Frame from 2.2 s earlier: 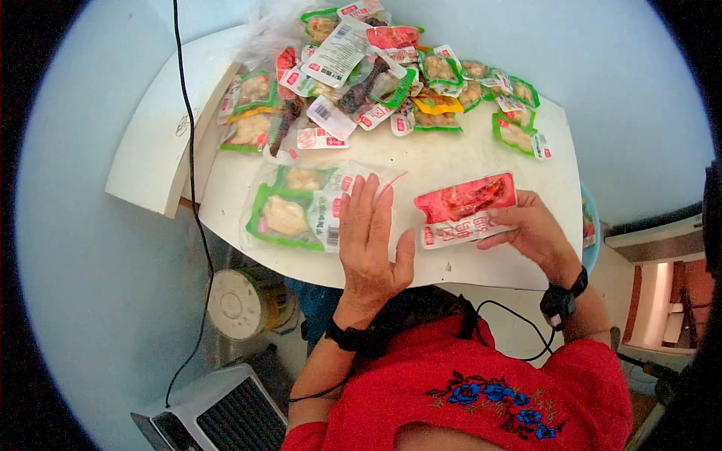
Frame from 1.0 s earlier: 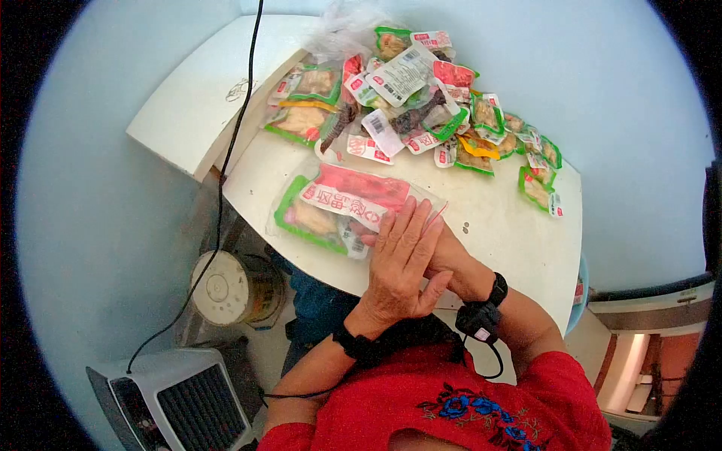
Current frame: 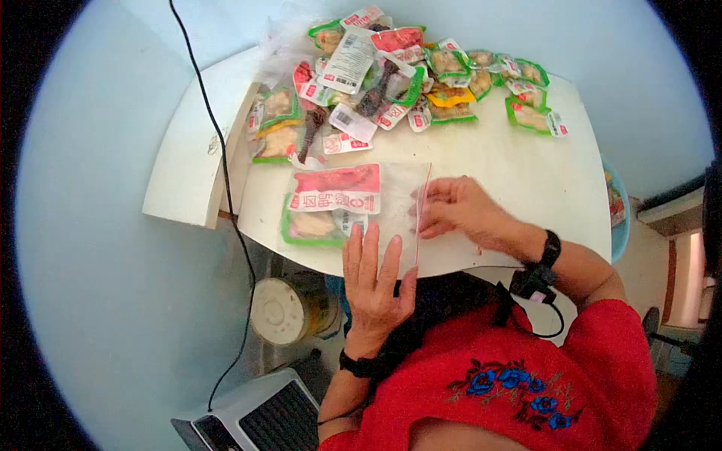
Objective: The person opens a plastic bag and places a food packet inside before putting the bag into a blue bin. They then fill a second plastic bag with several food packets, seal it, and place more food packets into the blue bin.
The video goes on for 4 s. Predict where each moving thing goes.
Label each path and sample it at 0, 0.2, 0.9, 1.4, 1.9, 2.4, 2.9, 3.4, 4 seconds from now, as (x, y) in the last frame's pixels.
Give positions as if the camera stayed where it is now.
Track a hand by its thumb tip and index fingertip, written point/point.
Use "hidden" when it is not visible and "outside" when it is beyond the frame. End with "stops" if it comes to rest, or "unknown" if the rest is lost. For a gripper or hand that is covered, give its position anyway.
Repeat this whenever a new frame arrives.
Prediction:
red and white snack packet: (335, 189) (335, 189) (334, 177) (458, 157) (461, 116) (463, 106) hidden hidden (477, 130)
clear zip bag with green snack packets: (350, 210) (354, 208) (357, 183) (452, 129) (453, 91) (476, 85) (488, 77) (371, 106) (493, 117)
left hand: (408, 268)/(396, 238) (401, 266)/(394, 232) (338, 224)/(334, 193) (305, 120)/(332, 106) (401, 53)/(368, 17) (460, 39)/(449, 37) (483, 59)/(476, 54) (479, 68)/(475, 60) (459, 90)/(455, 86)
right hand: (421, 210)/(413, 204) (456, 171)/(439, 151) (417, 158)/(413, 150) (506, 52)/(503, 55) (493, 40)/(489, 47) (493, 45)/(491, 50) (492, 60)/(497, 63) (493, 73)/(493, 68) (505, 92)/(494, 72)

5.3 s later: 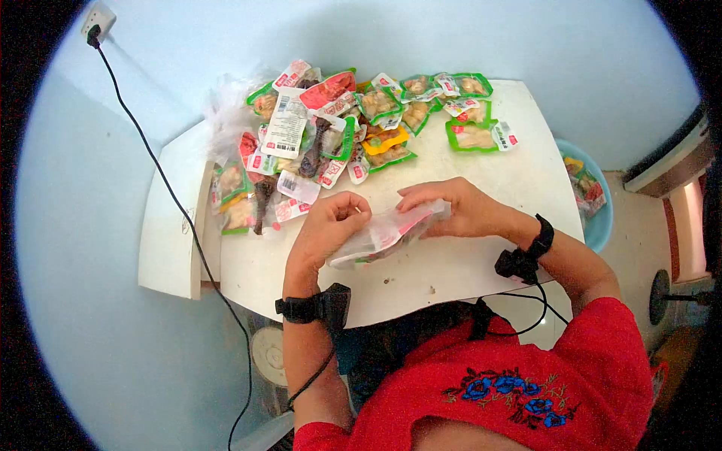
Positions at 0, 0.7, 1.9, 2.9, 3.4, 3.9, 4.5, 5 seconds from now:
clear zip bag with green snack packets: (387, 235) (419, 217) (631, 187) (578, 195) hidden hidden hidden hidden
left hand: (367, 216)/(367, 216) (364, 224)/(364, 205) (519, 225)/(514, 213) (405, 257)/(411, 253) (394, 248)/(393, 243) (330, 173)/(347, 171) (307, 165)/(318, 156) (276, 165)/(300, 145)
right hand: (429, 237)/(405, 206) (451, 207)/(434, 197) (647, 213)/(648, 189) (555, 228)/(552, 224) (589, 200)/(591, 187) (407, 114)/(402, 105) (240, 135)/(236, 132) (239, 63)/(234, 73)

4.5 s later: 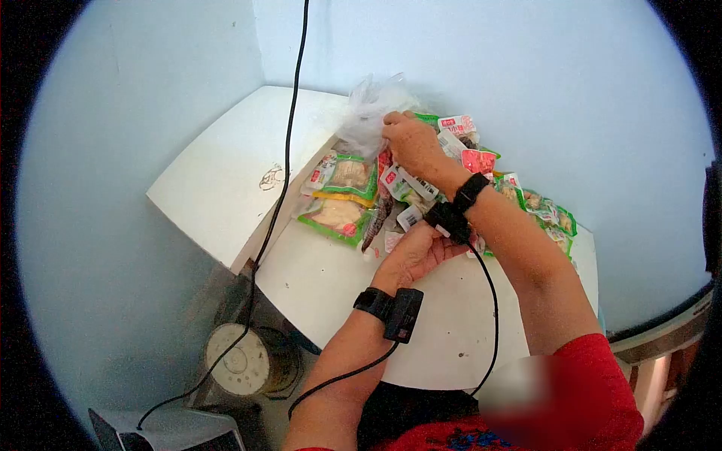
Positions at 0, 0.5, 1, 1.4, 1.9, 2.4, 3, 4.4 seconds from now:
clear zip bag with red seal: (375, 116) (443, 126) (503, 229) (498, 261) (492, 270) (497, 260) (519, 250) (401, 296)
left hand: (455, 218)/(465, 216) (432, 200)/(459, 197) (452, 215)/(466, 215) (462, 241)/(468, 239) (452, 227)/(457, 224) (463, 234)/(467, 234) (472, 250)/(473, 251) (399, 333)/(407, 312)
right hand: (390, 141)/(387, 135) (509, 101)/(495, 103) (546, 228)/(537, 229) (547, 238)/(531, 249) (552, 248)/(544, 254) (550, 236)/(545, 246) (576, 238)/(566, 210) (462, 293)/(450, 285)

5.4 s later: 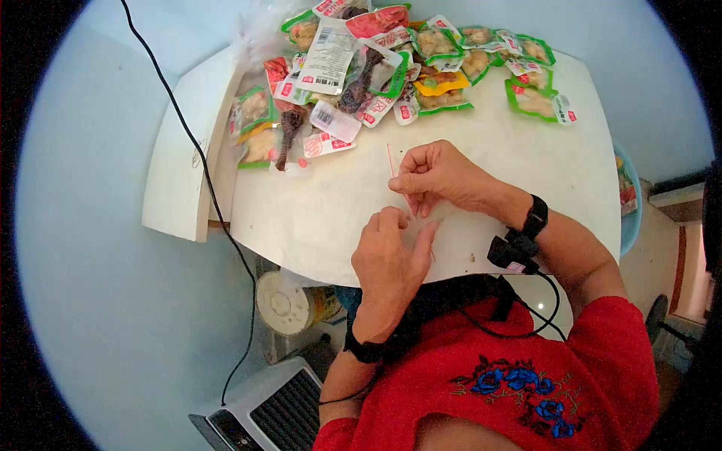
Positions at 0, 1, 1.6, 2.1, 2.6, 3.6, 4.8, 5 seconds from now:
clear zip bag with red seal: (344, 209) (325, 204) (313, 213) (337, 203) (314, 218) (317, 211) (336, 224) (338, 221)
dark drumstick packet: (289, 131) (289, 131) (289, 131) (289, 131) (289, 131) (268, 111) (422, 199) (372, 201)
left hand: (430, 225)/(404, 227) (358, 213)/(358, 221) (394, 227)/(375, 217) (388, 227)/(383, 204) (373, 239)/(363, 192) (381, 227)/(370, 196) (402, 238)/(378, 188) (421, 233)/(398, 189)
right hand: (393, 184)/(406, 188) (404, 178)/(414, 166) (400, 208)/(362, 180) (414, 219)/(357, 185) (402, 177)/(393, 167) (262, 108)/(263, 103) (468, 199)/(451, 199) (424, 204)/(413, 208)

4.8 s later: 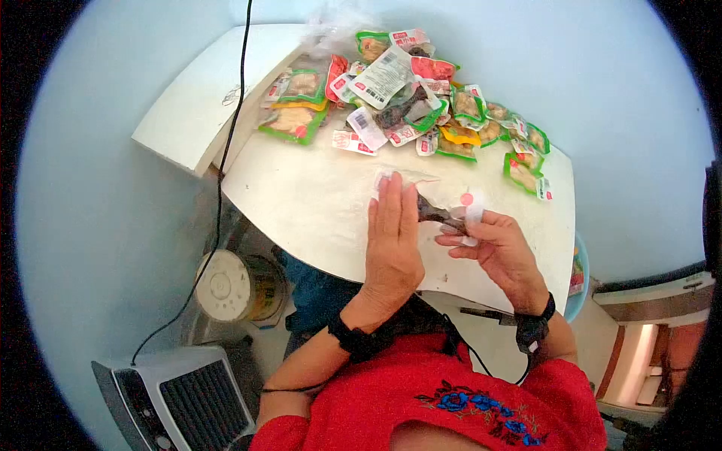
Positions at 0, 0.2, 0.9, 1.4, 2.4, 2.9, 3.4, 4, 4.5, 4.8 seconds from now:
dark drumstick packet: (431, 211) (389, 199) (345, 212) (335, 222) (329, 220) stops
green packet of quail eggs: (451, 148) (451, 148) (451, 148) (451, 148) (447, 152) (495, 198) (511, 195) (466, 228) (386, 204) (365, 189)
left hand: (404, 237)/(407, 186) (421, 238)/(423, 192) (411, 246)/(419, 200) (404, 246)/(413, 199) unknown
right hand: (470, 219)/(453, 218) (434, 213)/(422, 215) (387, 220)/(383, 216) (399, 228)/(399, 227) (467, 169)/(469, 161) (484, 219)/(495, 192) (495, 214)/(515, 190) (491, 225)/(476, 216) (420, 208)/(407, 203) (392, 203)/(386, 194)

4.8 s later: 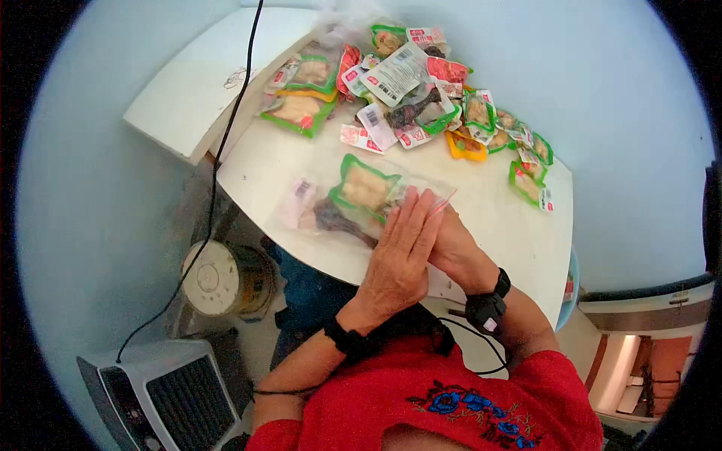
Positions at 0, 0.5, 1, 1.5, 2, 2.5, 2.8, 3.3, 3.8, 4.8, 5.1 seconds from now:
clear zip bag with red seal: (359, 203) (369, 202) (382, 206) (383, 204) (376, 202) (360, 206) (355, 205) (357, 200) (377, 198) (378, 194) (380, 193)
green packet of quail eggs: (375, 189) (357, 187) (356, 187) (355, 187) (355, 187) (355, 187) (355, 187) hidden hidden hidden hidden
green packet of pale strips with red dot: (529, 187) (529, 187) (529, 187) (529, 187) (534, 203) (483, 238) (429, 221) (372, 182) (369, 179) (377, 176) (377, 176)
right hand: (406, 208)/(399, 198) (400, 203)/(389, 192) (408, 221)/(399, 216) (546, 192)/(562, 195) (547, 211)/(549, 211) (509, 244)/(500, 226) (461, 224)/(444, 211) (422, 190)/(404, 184) (394, 200)/(392, 201) (546, 159)/(545, 159) (539, 148)/(544, 149)

